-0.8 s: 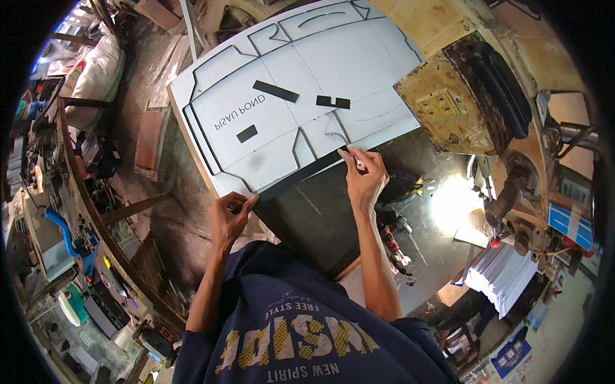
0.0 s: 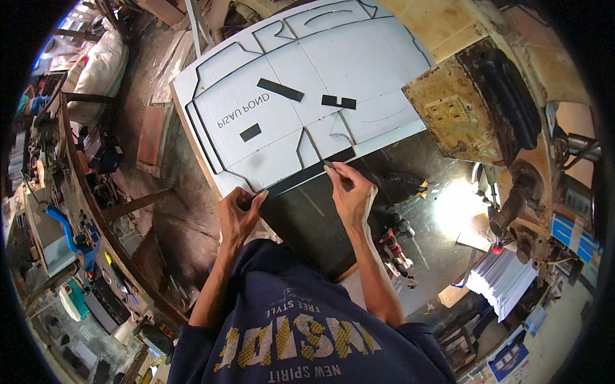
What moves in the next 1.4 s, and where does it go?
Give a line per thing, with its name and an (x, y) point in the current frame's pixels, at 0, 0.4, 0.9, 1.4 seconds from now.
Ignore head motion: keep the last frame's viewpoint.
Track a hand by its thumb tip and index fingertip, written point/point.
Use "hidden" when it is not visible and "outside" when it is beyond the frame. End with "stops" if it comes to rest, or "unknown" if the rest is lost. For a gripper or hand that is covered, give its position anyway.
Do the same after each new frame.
long dark steel strip: (306, 175) (305, 175) (308, 176) (168, 177)
left hand: (262, 193)/(250, 202) (263, 193)/(251, 202) (264, 196)/(250, 204) (152, 200)/(148, 200)
right hand: (332, 168)/(336, 161) (327, 168)/(329, 163) (346, 207)/(355, 199) (201, 124)/(209, 128)

